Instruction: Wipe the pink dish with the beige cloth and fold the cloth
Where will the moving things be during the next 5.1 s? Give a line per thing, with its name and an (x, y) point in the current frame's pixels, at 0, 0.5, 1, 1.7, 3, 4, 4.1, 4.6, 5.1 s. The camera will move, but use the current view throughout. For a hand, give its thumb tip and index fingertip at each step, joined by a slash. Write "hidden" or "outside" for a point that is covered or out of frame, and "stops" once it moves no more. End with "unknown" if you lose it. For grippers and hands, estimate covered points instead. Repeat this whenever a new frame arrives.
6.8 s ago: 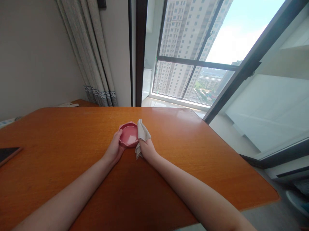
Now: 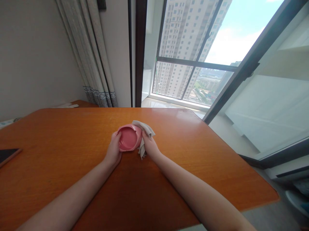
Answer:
pink dish: (129, 138) (127, 137) (128, 138) (126, 135) (185, 128) stops
beige cloth: (145, 135) (142, 140) (142, 139) (139, 148) (140, 146) (128, 134) (124, 134) (134, 134) (141, 136)
left hand: (121, 132)/(122, 131) (120, 133)/(120, 130) (121, 133)/(119, 131) (116, 131)/(116, 128) (143, 160)/(147, 152) (119, 132)/(119, 133) (116, 132)/(114, 133) (117, 133)/(117, 128) (120, 140)/(122, 139)
right hand: (141, 130)/(139, 128) (141, 131)/(137, 131) (141, 132)/(138, 130) (137, 134)/(134, 135) (191, 126)/(190, 125) (132, 149)/(131, 144) (131, 153)/(131, 145) (150, 136)/(147, 129) (169, 125)/(168, 121)

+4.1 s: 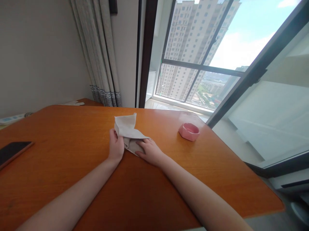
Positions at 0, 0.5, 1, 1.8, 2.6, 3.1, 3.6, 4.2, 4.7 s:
beige cloth: (129, 133) (139, 134) (145, 136) (140, 136) (143, 137) (142, 139) (143, 139) (141, 139) (143, 137)
left hand: (122, 130)/(120, 131) (123, 132)/(124, 127) (125, 139)/(127, 138) (130, 144)/(132, 144) (131, 144)/(133, 145) (139, 148)/(134, 152) (135, 143)/(134, 135) (126, 137)/(126, 131) (130, 138)/(127, 128)
right hand: (136, 152)/(136, 144) (154, 137)/(151, 130) (173, 127)/(172, 123) (156, 141)/(154, 129) (164, 150)/(161, 148) (149, 139)/(149, 134) (150, 138)/(156, 131) (154, 136)/(160, 129) (157, 135)/(164, 129)

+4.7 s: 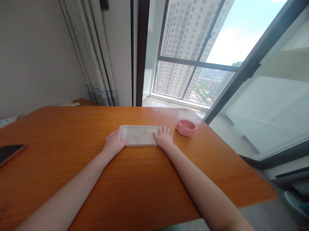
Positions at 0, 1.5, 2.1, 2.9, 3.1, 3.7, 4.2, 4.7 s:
beige cloth: (140, 135) (140, 135) (139, 139) (139, 140) (141, 141) (140, 142) (141, 145) (197, 157)
left hand: (126, 137)/(124, 127) (130, 137)/(132, 131) (137, 139)/(138, 138) (141, 145)/(142, 139) (134, 137)/(137, 136) (129, 135)/(131, 131) (131, 138)/(130, 131) (132, 141)/(131, 133)
right hand: (154, 132)/(161, 127) (148, 136)/(150, 130) (142, 140)/(142, 133) (146, 135)/(141, 130) (150, 135)/(145, 133) (150, 136)/(147, 133) (140, 150)/(140, 139) (203, 161)/(194, 152)

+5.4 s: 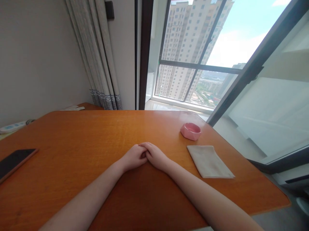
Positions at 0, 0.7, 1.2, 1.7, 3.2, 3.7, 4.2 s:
pink dish: (191, 132) (191, 132) (191, 131) (163, 130) (97, 131) (98, 131) (100, 132)
beige cloth: (209, 161) (209, 161) (209, 161) (209, 161) (214, 162) (168, 162) (158, 165)
left hand: (146, 156)/(149, 156) (147, 154)/(151, 151) (146, 150)/(149, 148) (149, 151)/(150, 135) (108, 135)/(102, 133) (114, 131)/(111, 125) (160, 176)/(163, 158)
right hand: (147, 152)/(138, 147) (155, 142)/(154, 128) (185, 135)/(189, 133) (161, 138)/(166, 139) (187, 150)/(186, 147) (154, 148)/(152, 144) (166, 133)/(165, 132)

